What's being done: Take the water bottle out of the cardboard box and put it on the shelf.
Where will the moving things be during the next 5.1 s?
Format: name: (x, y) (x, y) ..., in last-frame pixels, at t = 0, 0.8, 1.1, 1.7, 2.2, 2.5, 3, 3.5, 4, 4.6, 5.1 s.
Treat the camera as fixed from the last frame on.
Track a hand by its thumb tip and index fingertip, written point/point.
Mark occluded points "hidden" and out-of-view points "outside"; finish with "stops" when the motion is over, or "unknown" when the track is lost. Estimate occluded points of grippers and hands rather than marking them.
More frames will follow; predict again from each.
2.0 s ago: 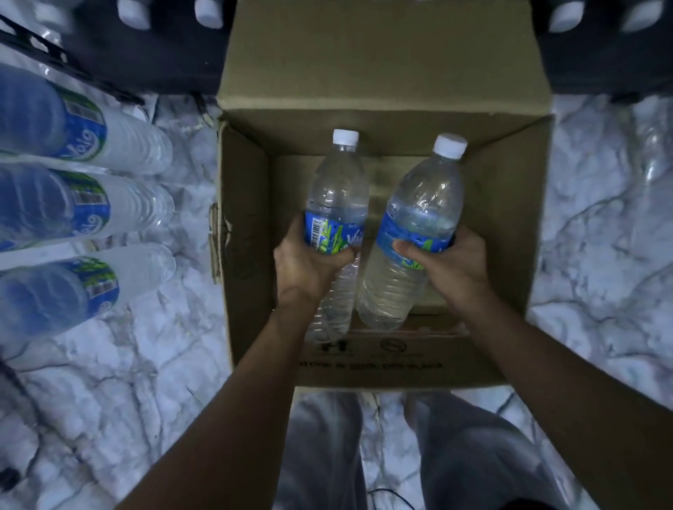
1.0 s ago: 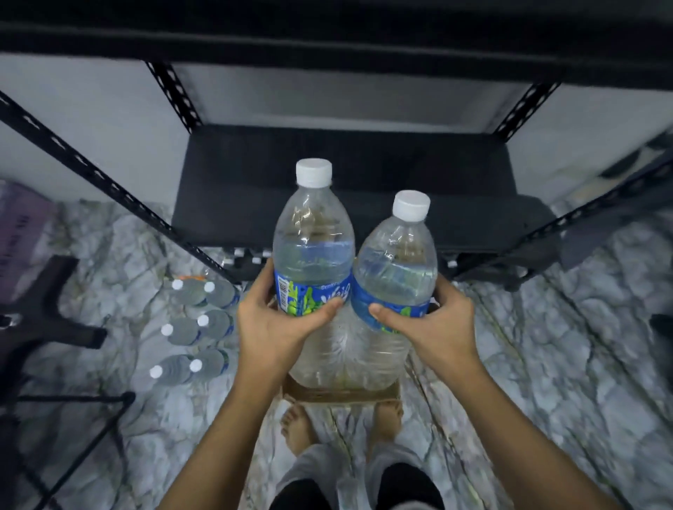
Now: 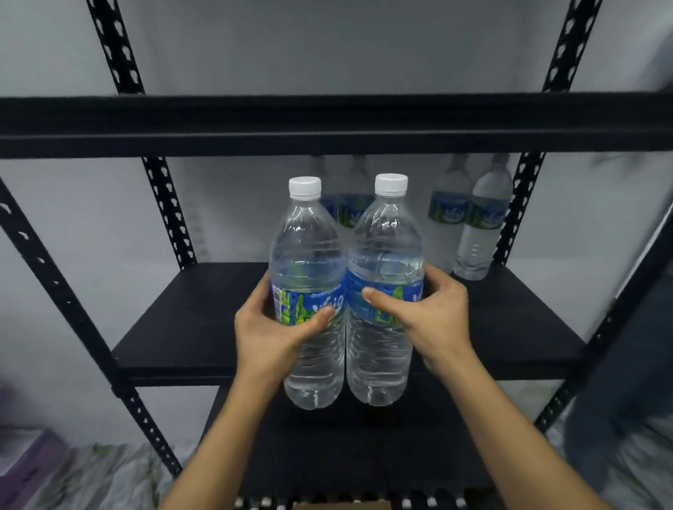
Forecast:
clear water bottle with blue label: (309, 297) (325, 262) stops
clear water bottle with blue label: (384, 294) (377, 260) stops
left hand: (334, 314)/(305, 274) (339, 275)/(316, 250) (341, 297)/(307, 264) (339, 334)/(308, 301) (337, 335)/(308, 300) (336, 335)/(308, 301) (335, 337)/(308, 302) (337, 335)/(308, 301) (336, 334)/(309, 302) (338, 336)/(309, 299) (326, 337)/(309, 301)
right hand: (366, 294)/(385, 268) (360, 263)/(381, 248) (366, 295)/(394, 265) (369, 334)/(384, 302) (367, 331)/(396, 296) (368, 334)/(383, 296) (367, 335)/(391, 296) (364, 337)/(387, 303) (362, 337)/(385, 297) stops

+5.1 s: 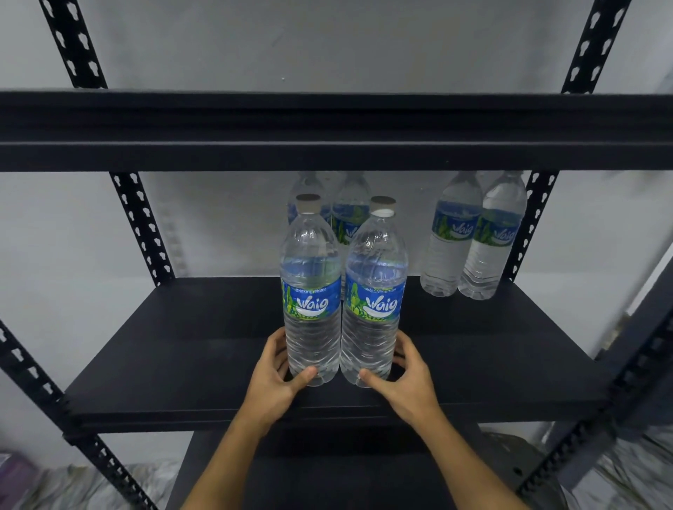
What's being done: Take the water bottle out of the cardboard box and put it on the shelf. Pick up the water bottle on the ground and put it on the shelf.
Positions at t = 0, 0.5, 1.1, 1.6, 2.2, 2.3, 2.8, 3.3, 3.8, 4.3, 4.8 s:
clear water bottle with blue label: (311, 293) (311, 294) (277, 294) (178, 279) (183, 238) (185, 235) (189, 230) (183, 244) stops
clear water bottle with blue label: (374, 295) (373, 295) (335, 293) (228, 275) (221, 237) (222, 234) (224, 229) (222, 236) stops
left hand: (316, 375)/(297, 331) (327, 378)/(298, 331) (289, 380)/(266, 331) (196, 353)/(182, 320) (196, 303)/(183, 279) (198, 298)/(185, 275) (201, 293)/(189, 271) (205, 322)/(179, 297) (190, 402)/(186, 379) outside outside
right hand: (360, 375)/(383, 329) (360, 375)/(382, 334) (325, 375)/(346, 334) (226, 348)/(251, 314) (218, 298)/(236, 279) (218, 294)/(237, 276) (221, 290)/(239, 273) (238, 325)/(256, 307) (231, 401)/(250, 371) outside outside

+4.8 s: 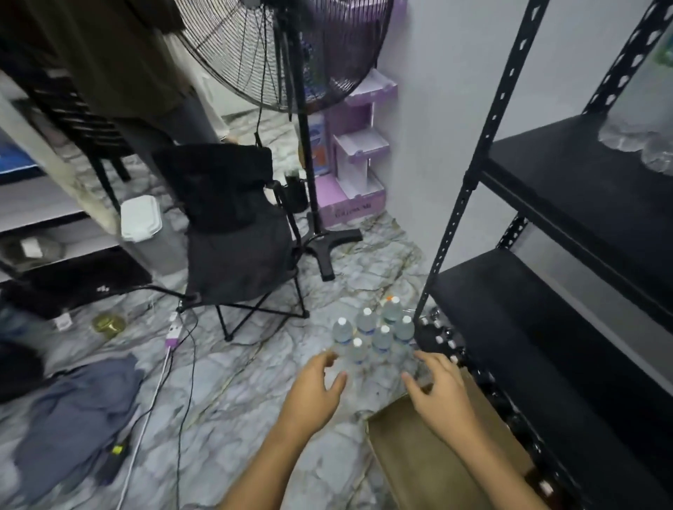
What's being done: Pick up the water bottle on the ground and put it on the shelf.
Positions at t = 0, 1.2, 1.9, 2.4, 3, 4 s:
clear water bottle with blue label: (343, 333) (343, 333) (343, 333) (342, 331) (341, 332) (484, 346)
clear water bottle with blue label: (357, 352) (357, 352) (357, 352) (356, 349) (356, 350) (513, 376)
left hand: (345, 369)/(337, 353) (325, 393)/(317, 377) (343, 347)/(332, 325) (346, 342)/(343, 323) (345, 343)/(341, 326) (482, 364)/(493, 334)
right hand: (404, 377)/(412, 356) (351, 406)/(365, 393) (348, 360)/(367, 346) (345, 353)/(364, 341) (346, 351)/(364, 344) (498, 372)/(530, 368)

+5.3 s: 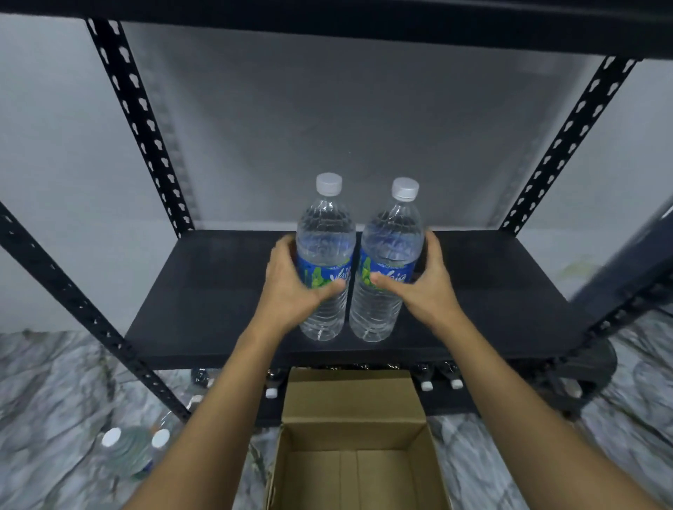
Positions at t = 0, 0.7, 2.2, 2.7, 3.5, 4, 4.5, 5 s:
clear water bottle with blue label: (325, 263) (323, 261) (323, 261) (323, 261) (328, 261) (395, 259) (477, 226) (472, 193)
clear water bottle with blue label: (386, 265) (386, 262) (387, 262) (387, 261) (387, 262) (456, 262) (529, 231) (513, 196)
left hand: (347, 284)/(304, 238) (344, 327)/(304, 293) (326, 328)/(311, 295) (328, 329)/(311, 297) (337, 327)/(315, 293) (399, 326)/(379, 291) (473, 288)/(451, 263) (467, 248)/(447, 233)
right hand: (370, 279)/(410, 229) (357, 333)/(390, 293) (359, 333)/(388, 294) (362, 333)/(386, 294) (360, 324)/(388, 289) (420, 321)/(442, 294) (491, 286)/(509, 265) (481, 248)/(496, 232)

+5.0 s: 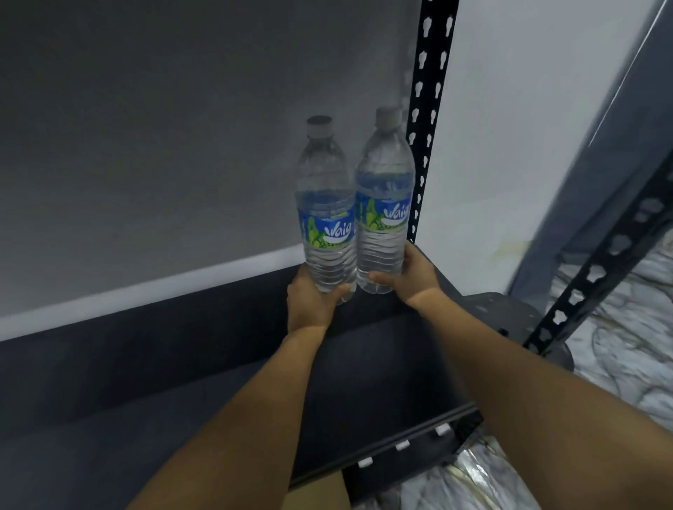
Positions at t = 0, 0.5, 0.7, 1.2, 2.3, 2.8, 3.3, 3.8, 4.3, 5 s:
clear water bottle with blue label: (327, 213) (325, 199) (324, 199) (322, 206) stops
left hand: (349, 287)/(321, 269) (345, 271)/(320, 253) (346, 274)/(320, 254) (327, 358)/(312, 338) outside outside outside outside outside outside
right hand: (369, 279)/(385, 250) (364, 266)/(381, 234) (365, 267)/(385, 236) (394, 344)/(404, 322) outside outside outside outside outside outside

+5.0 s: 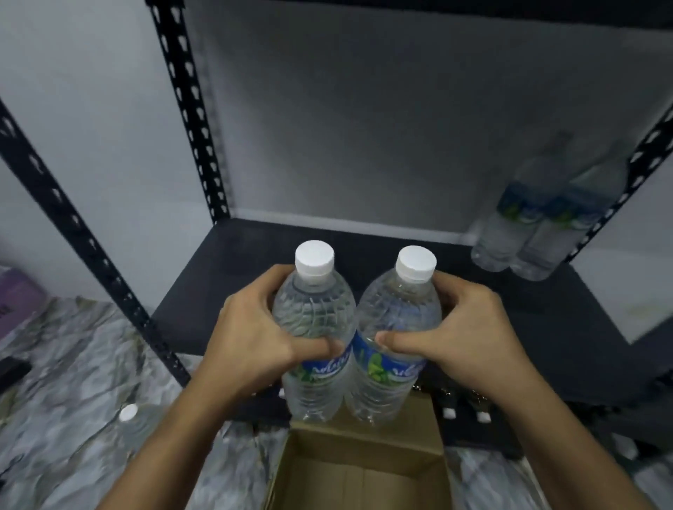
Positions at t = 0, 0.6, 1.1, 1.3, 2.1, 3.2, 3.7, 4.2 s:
clear water bottle with blue label: (314, 336) (376, 272) (376, 268) (373, 268) (364, 271) stops
clear water bottle with blue label: (392, 339) (442, 277) (441, 276) (443, 275) (430, 280) stops
left hand: (338, 352)/(316, 285) (403, 267)/(375, 226) (407, 262)/(375, 219) (399, 271)/(363, 220) (375, 346)/(353, 298) (362, 349)/(348, 307) (377, 344)/(345, 299) (359, 344)/(348, 304)
right hand: (380, 345)/(391, 287) (429, 256)/(446, 233) (428, 258)/(447, 225) (430, 268)/(460, 222) (402, 349)/(427, 312) (396, 347)/(429, 315) stops

